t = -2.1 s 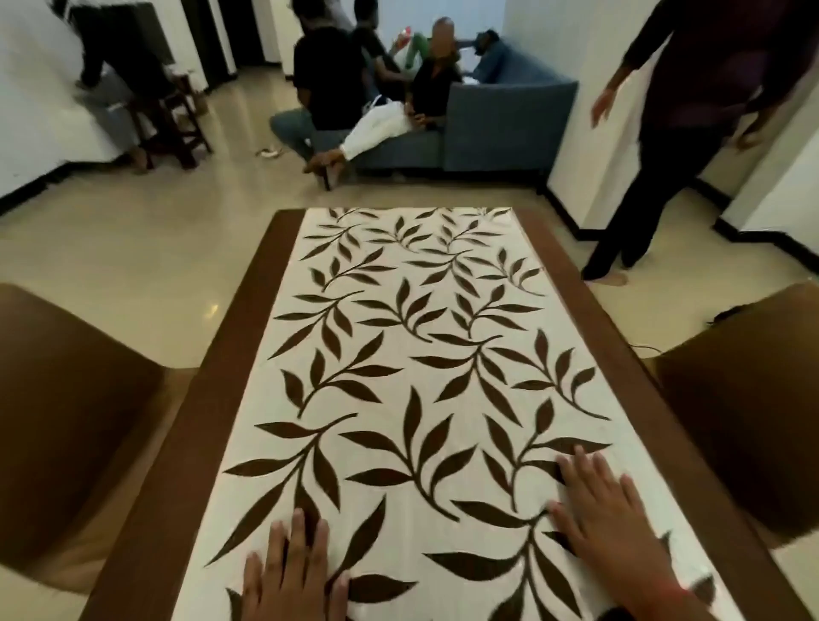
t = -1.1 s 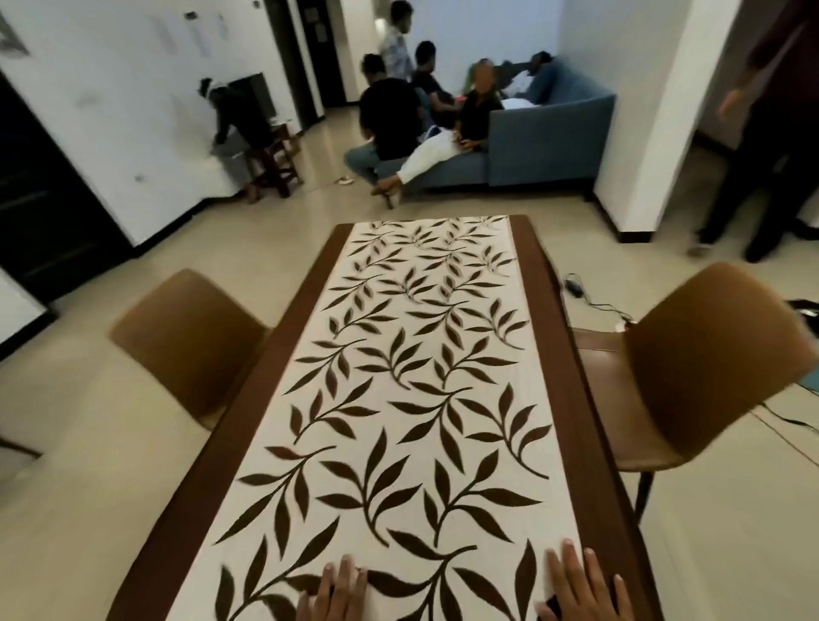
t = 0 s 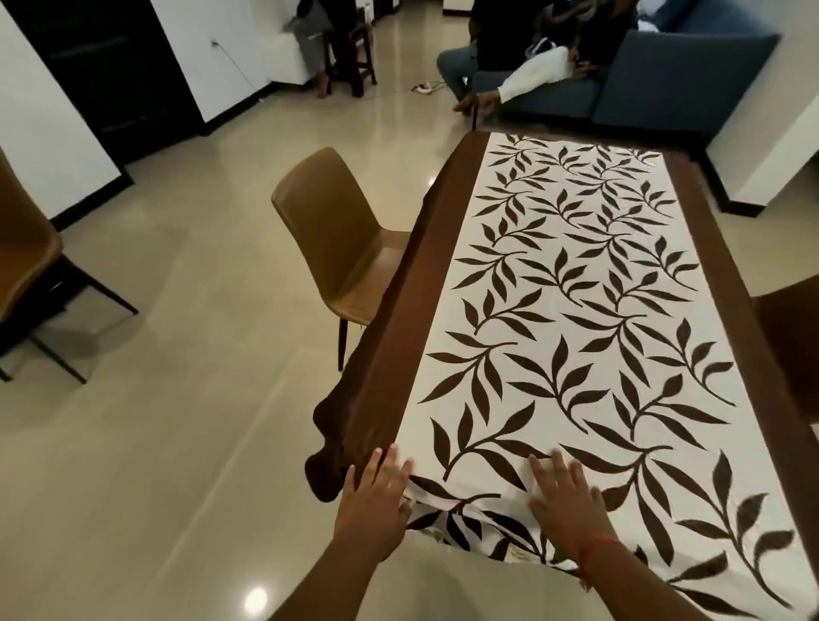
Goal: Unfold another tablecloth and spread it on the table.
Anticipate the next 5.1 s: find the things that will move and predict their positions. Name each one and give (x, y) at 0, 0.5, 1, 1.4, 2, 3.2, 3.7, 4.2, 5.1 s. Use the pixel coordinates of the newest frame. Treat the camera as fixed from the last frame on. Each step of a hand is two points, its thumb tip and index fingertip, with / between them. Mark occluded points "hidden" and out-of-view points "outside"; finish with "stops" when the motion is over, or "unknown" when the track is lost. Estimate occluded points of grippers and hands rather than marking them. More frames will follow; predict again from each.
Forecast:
brown and white leaf-patterned tablecloth: (573, 305) (573, 305) (573, 305) (573, 305) (573, 305) (573, 305) (571, 326) (564, 374) (567, 348)
left hand: (406, 517)/(405, 474) (454, 494)/(448, 455) (644, 536)/(633, 488) (690, 570)/(674, 518) (686, 578)/(663, 527) (382, 440)/(380, 414) (388, 513)/(391, 515) (438, 502)/(449, 494) (412, 558)/(410, 556)
right hand: (533, 495)/(535, 451) (569, 506)/(574, 464) (771, 568)/(771, 524) (807, 605)/(802, 552) (815, 591)/(812, 547) (516, 451)/(528, 428) (587, 573)/(587, 582) (641, 555)/(622, 539) outside/(651, 607)

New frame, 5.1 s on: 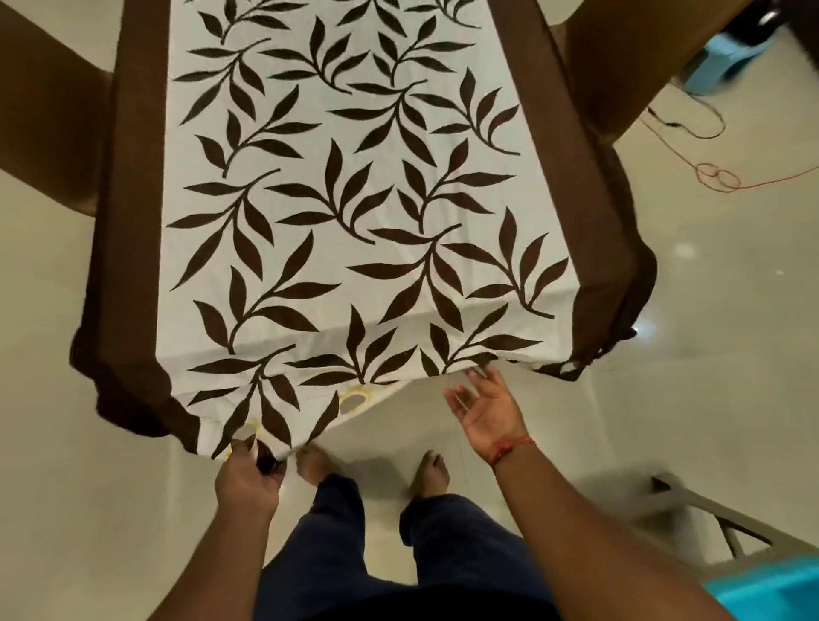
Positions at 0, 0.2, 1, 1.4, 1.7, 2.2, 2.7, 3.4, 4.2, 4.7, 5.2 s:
brown and white leaf-patterned tablecloth: (358, 147) (359, 148) (357, 158) (359, 168) (359, 170) (359, 170) (359, 149) (358, 120) (352, 110) (352, 117) (353, 122)
left hand: (245, 431)/(253, 428) (240, 430)/(247, 428) (246, 433)/(252, 432) (243, 429)/(246, 434) (245, 420)/(257, 427) (453, 390)/(435, 363) (442, 350)/(442, 346) (292, 281)/(259, 253) (291, 290)/(257, 261) (290, 310)/(255, 280) (291, 323)/(256, 291)
right hand: (463, 377)/(469, 361) (500, 355)/(508, 348) (456, 411)/(453, 392) (439, 355)/(428, 344) (436, 375)/(427, 356) (442, 394)/(437, 374) (452, 397)/(459, 391) (508, 232)/(530, 199) (515, 242)/(535, 208) (517, 262)/(537, 225) (518, 269)/(539, 231)

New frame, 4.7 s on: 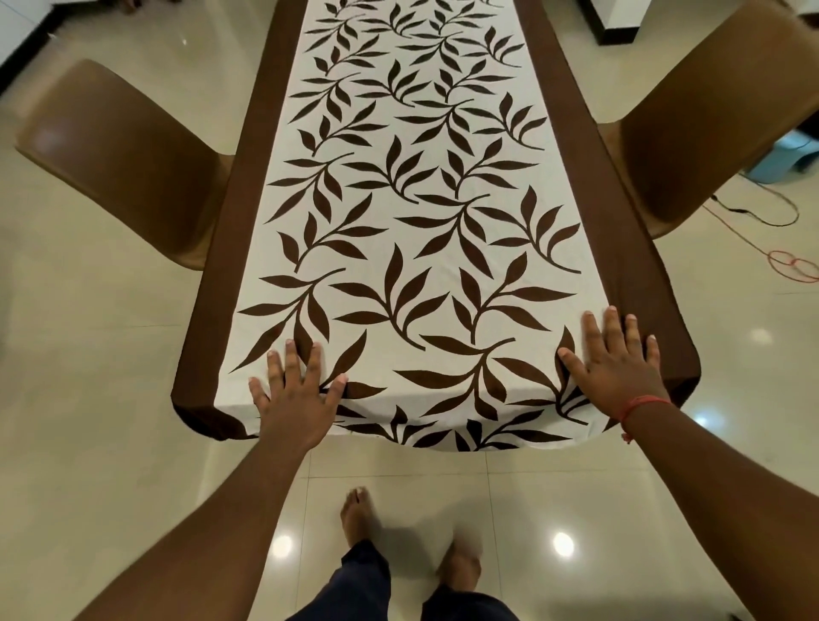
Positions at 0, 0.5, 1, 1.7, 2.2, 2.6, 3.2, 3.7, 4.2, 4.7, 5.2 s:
brown and white leaf-patterned tablecloth: (417, 205) (418, 210) (420, 211) (423, 215) (424, 217) (423, 215) (428, 223) (429, 229) (447, 213) stops
left hand: (341, 375)/(314, 343) (341, 387)/(313, 353) (340, 383)/(313, 351) (331, 395)/(308, 357) (335, 400)/(311, 361) (312, 408)/(297, 377) (312, 428)/(295, 390) (307, 430)/(287, 393) (240, 426)/(217, 386) outside outside
right hand: (568, 349)/(590, 313) (569, 357)/(592, 320) (560, 353)/(586, 318) (550, 363)/(571, 322) (552, 364)/(572, 325) (551, 372)/(571, 333) (569, 392)/(580, 352) (573, 405)/(579, 366) (403, 389)/(423, 341) (63, 380)/(93, 333) outside/(10, 288)

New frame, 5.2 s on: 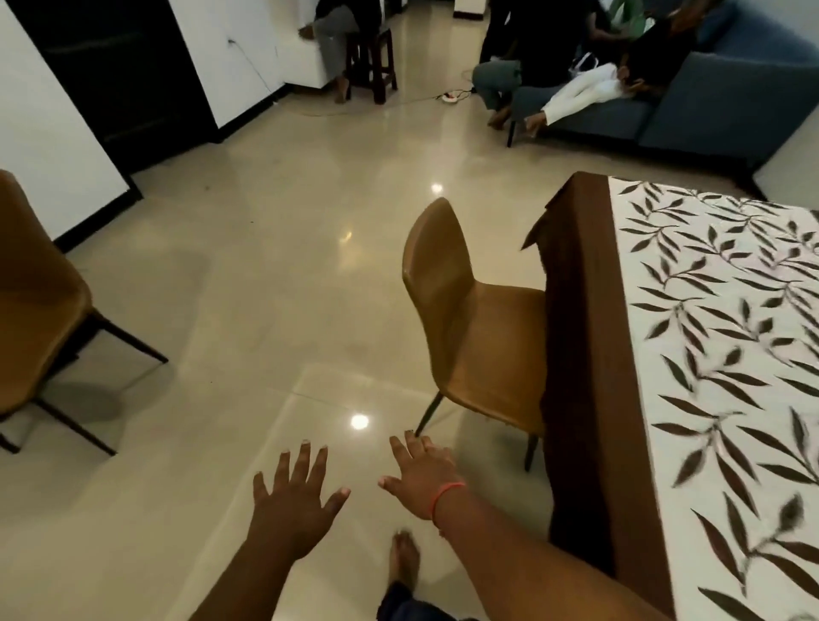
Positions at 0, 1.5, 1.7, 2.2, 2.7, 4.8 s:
left hand: (344, 486)/(319, 441) (395, 126)/(393, 123) (432, 117)/(435, 113) (539, 102)/(548, 109) (642, 109)/(653, 130) (735, 198)/(759, 221)
right hand: (381, 474)/(394, 432) (417, 137)/(435, 140) (452, 130)/(469, 134) (545, 133)/(564, 142) (640, 145)/(659, 159) (686, 195)/(683, 205)

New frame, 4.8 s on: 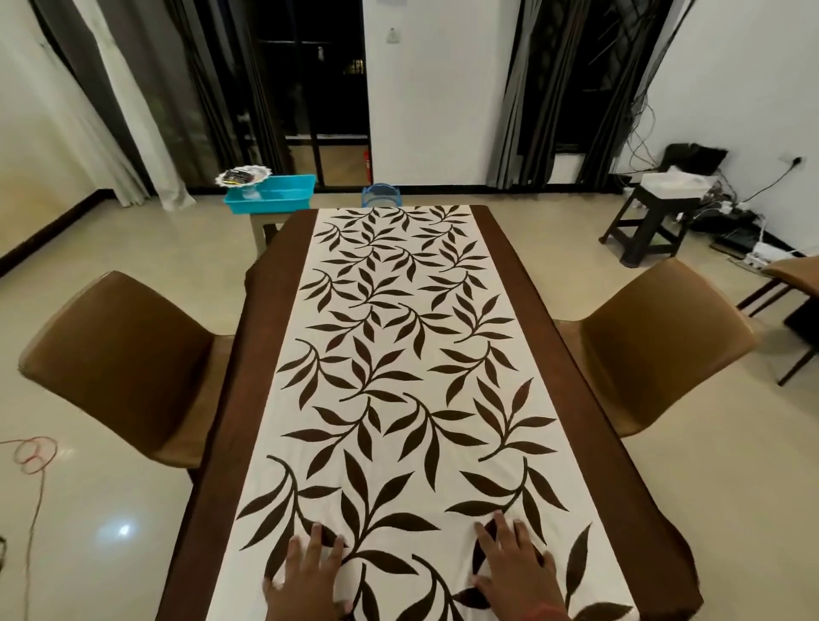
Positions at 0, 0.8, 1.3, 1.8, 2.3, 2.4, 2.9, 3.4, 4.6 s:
left hand: (364, 610)/(339, 530) outside/(221, 603) outside outside outside outside (1, 241)/(7, 234) (142, 185)/(150, 180) (357, 165)/(375, 166)
right hand: (469, 573)/(475, 515) (351, 584)/(352, 529) outside/(21, 594) outside outside outside (40, 249)/(73, 239) (165, 191)/(189, 187) (361, 182)/(375, 183)

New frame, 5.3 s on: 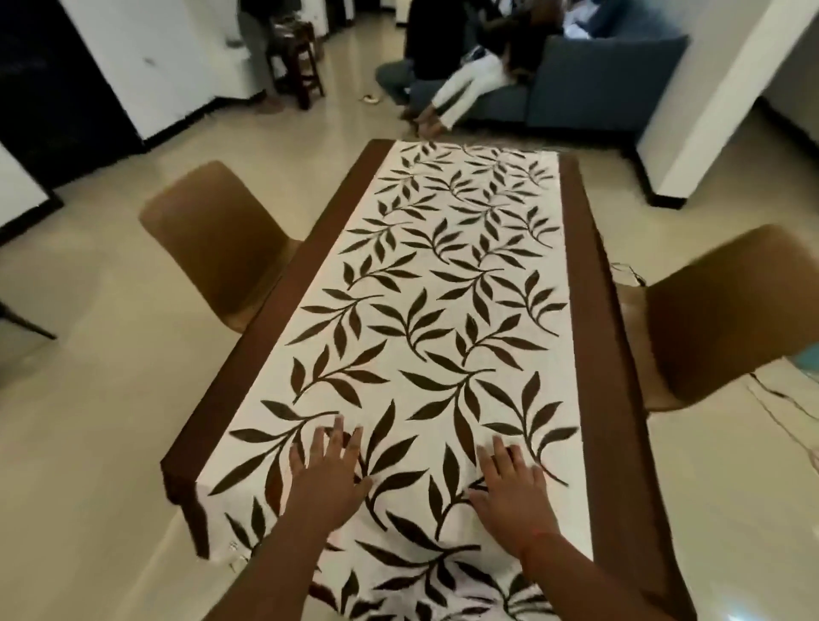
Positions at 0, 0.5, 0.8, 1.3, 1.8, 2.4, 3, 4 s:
left hand: (374, 472)/(358, 429) (378, 478)/(368, 430) (374, 483)/(364, 433) (365, 502)/(359, 449) (371, 516)/(363, 468) (400, 553)/(390, 497) (374, 496)/(363, 447) (360, 510)/(346, 454)
right hand: (469, 489)/(481, 446) (451, 489)/(474, 448) (449, 489)/(472, 449) (448, 510)/(470, 469) (447, 518)/(469, 475) (504, 532)/(519, 486) (459, 500)/(479, 458) (448, 510)/(469, 463)

